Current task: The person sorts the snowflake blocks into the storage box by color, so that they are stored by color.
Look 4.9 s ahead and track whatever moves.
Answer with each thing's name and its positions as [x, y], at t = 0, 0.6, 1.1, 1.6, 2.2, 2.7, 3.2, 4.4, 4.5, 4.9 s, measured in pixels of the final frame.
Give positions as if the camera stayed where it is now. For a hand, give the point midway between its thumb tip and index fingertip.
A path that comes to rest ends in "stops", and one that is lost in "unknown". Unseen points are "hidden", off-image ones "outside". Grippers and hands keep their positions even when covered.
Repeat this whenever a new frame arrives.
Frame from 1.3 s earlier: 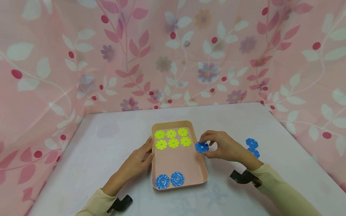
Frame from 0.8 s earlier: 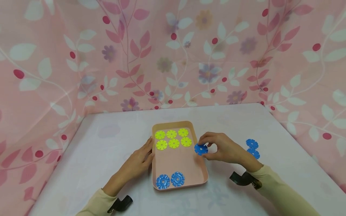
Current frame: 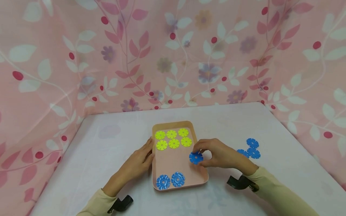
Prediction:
blue snowflake block: [196, 158] [194, 168] [195, 175] stops
blue snowflake block: [242, 154] [242, 154] [242, 154] [242, 154] [242, 154] [242, 154] [243, 154] [239, 149] [238, 148] [230, 139]
right hand: [194, 162] [192, 172] [192, 179] [194, 168] [211, 149] [229, 143] [237, 156] [236, 153] [235, 151] [229, 144]

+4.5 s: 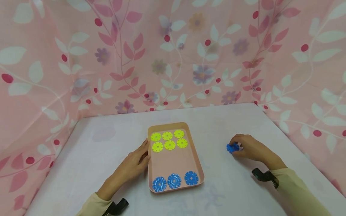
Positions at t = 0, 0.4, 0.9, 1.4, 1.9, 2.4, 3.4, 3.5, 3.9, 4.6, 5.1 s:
blue snowflake block: [233, 148] [225, 139] [212, 135] [205, 135] [196, 135] [191, 140] [183, 144] [182, 145] [179, 145] [170, 150] [163, 155]
right hand: [230, 151] [224, 144] [211, 139] [202, 139] [194, 139] [188, 143] [182, 149] [181, 149] [176, 150] [167, 154] [161, 159]

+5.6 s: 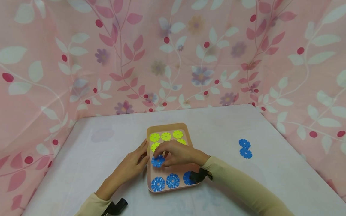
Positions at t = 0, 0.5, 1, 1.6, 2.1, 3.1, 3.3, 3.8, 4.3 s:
blue snowflake block: [158, 161] [158, 168] [157, 170] stops
right hand: [156, 164] [156, 170] [156, 172] [169, 153] [193, 141] [232, 132] [237, 132] [243, 141] [243, 143]

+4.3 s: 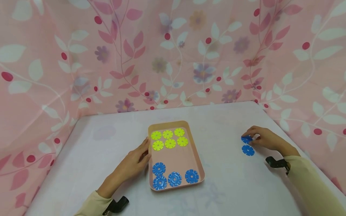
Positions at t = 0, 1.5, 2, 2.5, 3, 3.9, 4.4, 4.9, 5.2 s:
blue snowflake block: [247, 139] [247, 138] [247, 137] [246, 137] [247, 137] [243, 132] [241, 129] [235, 128] [230, 127]
right hand: [245, 141] [244, 140] [245, 141] [244, 141] [244, 141] [242, 135] [241, 134] [235, 132] [230, 132]

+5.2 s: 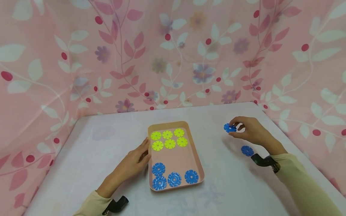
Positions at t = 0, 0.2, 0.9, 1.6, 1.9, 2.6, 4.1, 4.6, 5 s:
blue snowflake block: [230, 128] [228, 127] [220, 128] [210, 133] [205, 137] [199, 141] [186, 151] [185, 152] [182, 155]
right hand: [229, 132] [227, 132] [219, 134] [209, 137] [204, 141] [198, 146] [185, 155] [183, 156] [181, 159]

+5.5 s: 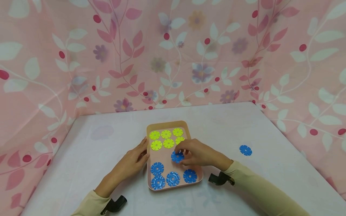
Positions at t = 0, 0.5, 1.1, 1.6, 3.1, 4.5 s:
blue snowflake block: [178, 157] [174, 161] [173, 163] stops
right hand: [175, 161] [172, 164] [172, 166] [172, 165] [226, 141] [242, 152]

